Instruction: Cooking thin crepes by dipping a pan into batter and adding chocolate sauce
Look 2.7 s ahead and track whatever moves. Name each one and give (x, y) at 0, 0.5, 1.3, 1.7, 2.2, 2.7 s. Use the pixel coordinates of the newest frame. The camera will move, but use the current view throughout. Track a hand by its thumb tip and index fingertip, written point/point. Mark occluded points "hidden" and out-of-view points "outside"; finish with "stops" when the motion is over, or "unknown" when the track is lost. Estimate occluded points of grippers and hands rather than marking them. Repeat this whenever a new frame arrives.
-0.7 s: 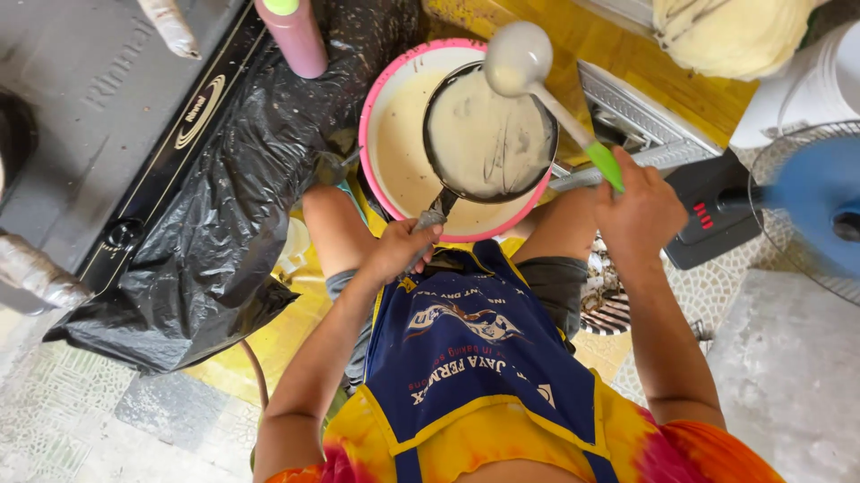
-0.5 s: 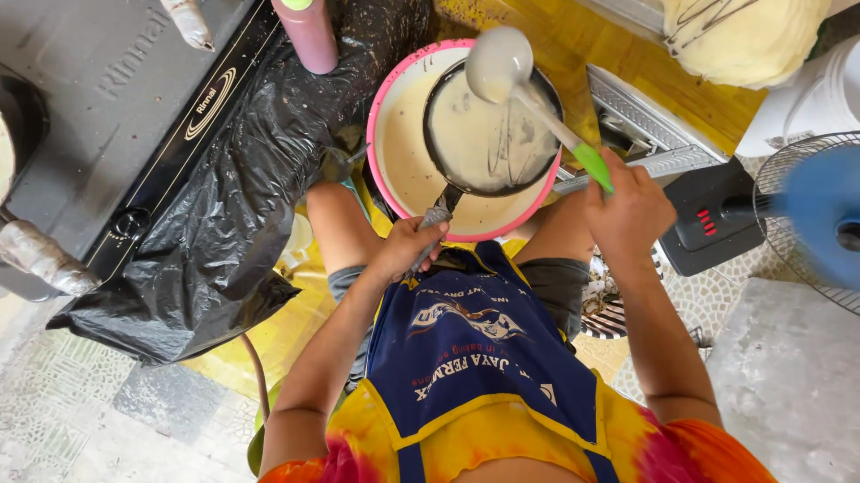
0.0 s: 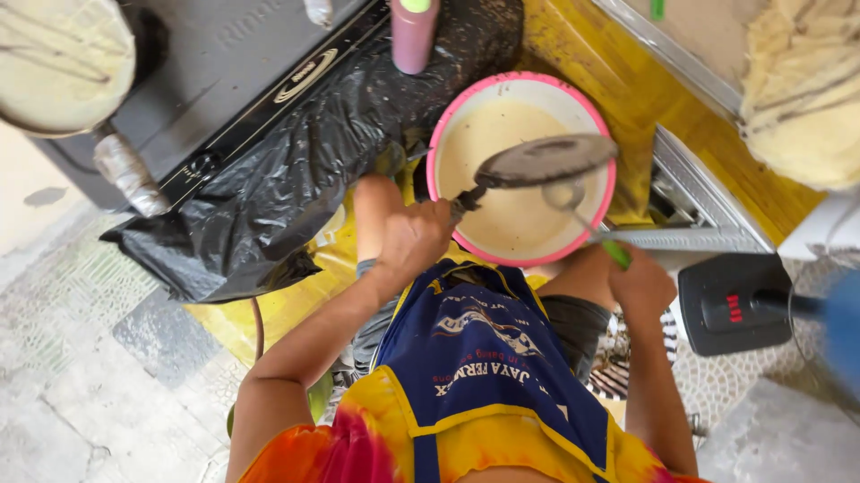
small crepe pan with wrapped handle: (543, 161) (537, 174) (535, 108) outside outside outside
metal ladle with green handle: (587, 223) (547, 253) (559, 268) stops
small crepe pan with wrapped handle: (318, 11) (318, 11) outside outside (769, 26) hidden
left hand: (453, 221)/(440, 217) (458, 222)/(448, 220) (462, 203)/(449, 222) outside outside (421, 236)/(414, 286)
right hand: (616, 261)/(623, 246) (557, 272)/(559, 258) outside outside (762, 169)/(729, 144) (841, 115)/outside

